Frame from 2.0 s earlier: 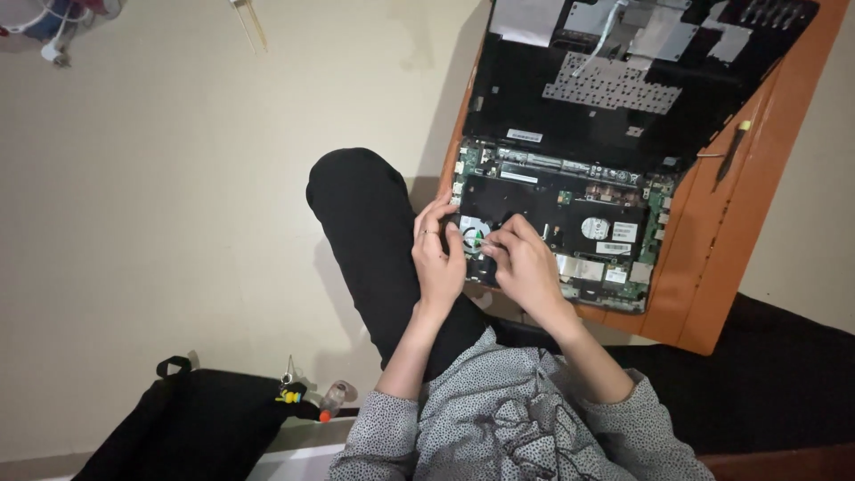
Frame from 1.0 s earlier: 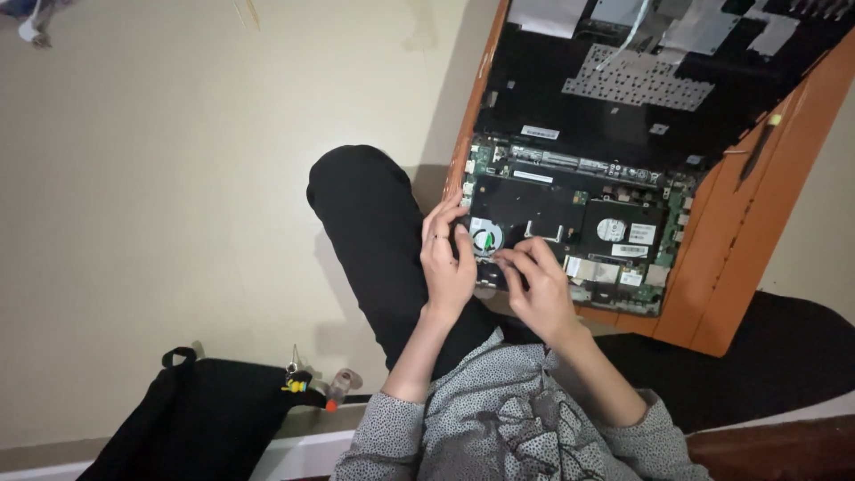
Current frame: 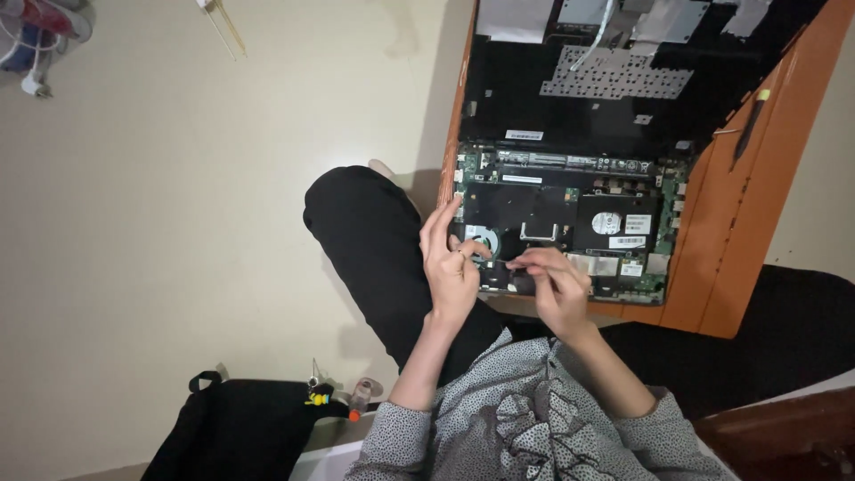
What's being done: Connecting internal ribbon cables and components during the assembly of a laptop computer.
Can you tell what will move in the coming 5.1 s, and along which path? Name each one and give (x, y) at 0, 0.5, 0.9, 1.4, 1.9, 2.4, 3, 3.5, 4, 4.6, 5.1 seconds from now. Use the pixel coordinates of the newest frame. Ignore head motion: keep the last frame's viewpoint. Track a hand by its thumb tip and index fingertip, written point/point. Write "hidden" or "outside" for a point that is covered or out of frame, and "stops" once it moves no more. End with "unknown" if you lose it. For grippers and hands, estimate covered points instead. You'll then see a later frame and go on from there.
metal tweezers: (524, 266) (517, 268) (516, 268) (517, 270) (518, 269) (536, 261) (492, 268) (487, 262) (471, 263) (474, 267) (474, 270)
left hand: (456, 238)/(490, 254) (462, 245)/(490, 258) (460, 247)/(488, 263) (463, 245)/(487, 267) (447, 240)/(467, 225) (453, 264)/(471, 260) (460, 259)/(474, 267) (454, 262)/(469, 265) stops
right hand: (526, 260)/(519, 263) (519, 263)/(511, 268) (519, 261)/(510, 272) (518, 262)/(509, 274) (519, 262)/(511, 270) (526, 255)/(516, 268) (489, 270)/(490, 262) (482, 272)/(486, 262) (487, 269)/(493, 264) stops

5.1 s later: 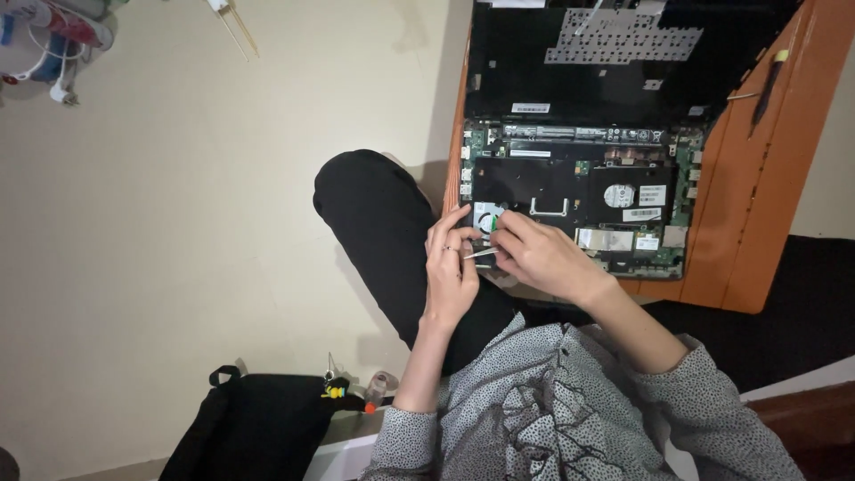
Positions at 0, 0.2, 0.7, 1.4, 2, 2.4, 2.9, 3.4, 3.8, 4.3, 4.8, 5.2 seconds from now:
metal tweezers: (485, 251) (488, 251) (494, 248) (501, 243) (530, 247) (531, 251) (540, 246) (539, 246) (539, 247) (533, 251) (531, 260) (524, 260)
left hand: (466, 243)/(482, 239) (466, 243)/(482, 239) (465, 243)/(482, 240) (468, 246)/(486, 235) (467, 238)/(469, 205) stops
right hand: (497, 253)/(508, 247) (500, 254)/(506, 247) (498, 248)/(499, 242) (503, 248)/(500, 242) (515, 245)/(512, 245) (521, 243)/(513, 250) (518, 248)/(513, 247) stops

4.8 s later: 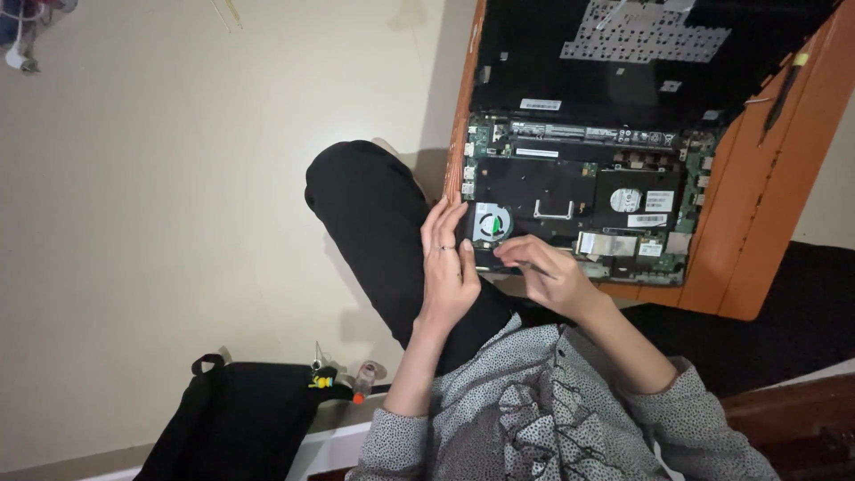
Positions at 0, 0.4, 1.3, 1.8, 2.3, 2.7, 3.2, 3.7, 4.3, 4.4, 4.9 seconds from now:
metal tweezers: (529, 265) (521, 264) (523, 264) (594, 247) (631, 246) (658, 244) (664, 242) (681, 239) (696, 240) (697, 243) (682, 235)
left hand: (467, 241)/(468, 203) (466, 241)/(469, 203) (465, 244)/(460, 203) (463, 242)/(457, 198) (468, 246)/(465, 203) (465, 246)/(460, 198) (585, 229)/(593, 189) (635, 237)/(639, 200) (629, 220)/(629, 208) (626, 219)/(627, 206) (621, 216)/(627, 208)
right hand: (511, 253)/(503, 263) (511, 251)/(503, 261) (512, 252)/(505, 266) (584, 239)/(575, 240) (711, 240)/(696, 214) (659, 241)/(653, 215) (660, 245)/(659, 215) (676, 240)/(661, 219) (689, 237)/(679, 213) (694, 236)/(682, 213) (667, 237)/(651, 227)

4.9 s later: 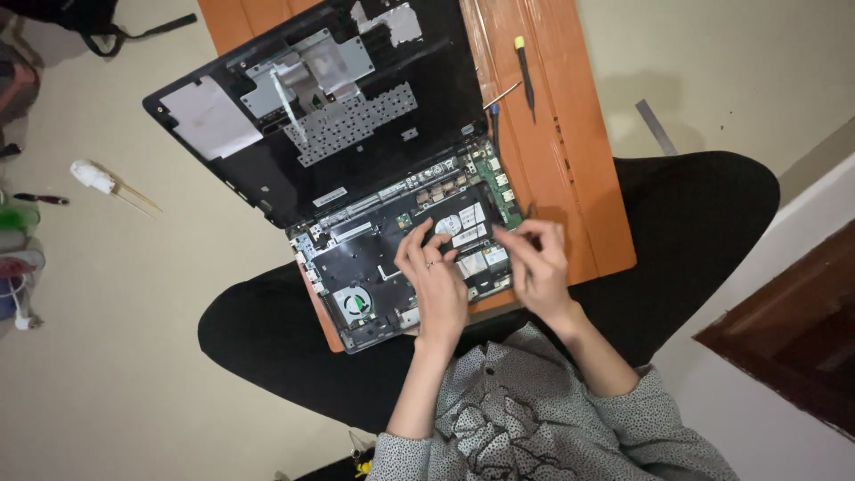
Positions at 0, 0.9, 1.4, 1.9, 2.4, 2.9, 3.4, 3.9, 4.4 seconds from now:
metal tweezers: (528, 230) (531, 220) (534, 219) (536, 221) (540, 222) (533, 208) (532, 216) stops
tiny black screw: hidden hidden hidden hidden hidden hidden (579, 210) (563, 187) (511, 181)
right hand: (514, 239)/(497, 236) (518, 232)/(486, 206) (519, 232)/(486, 207) (522, 235)/(489, 208) (532, 237)/(511, 213) (559, 239)/(532, 209) (582, 212)/(584, 209) (562, 190)/(563, 186) (513, 183)/(514, 171)

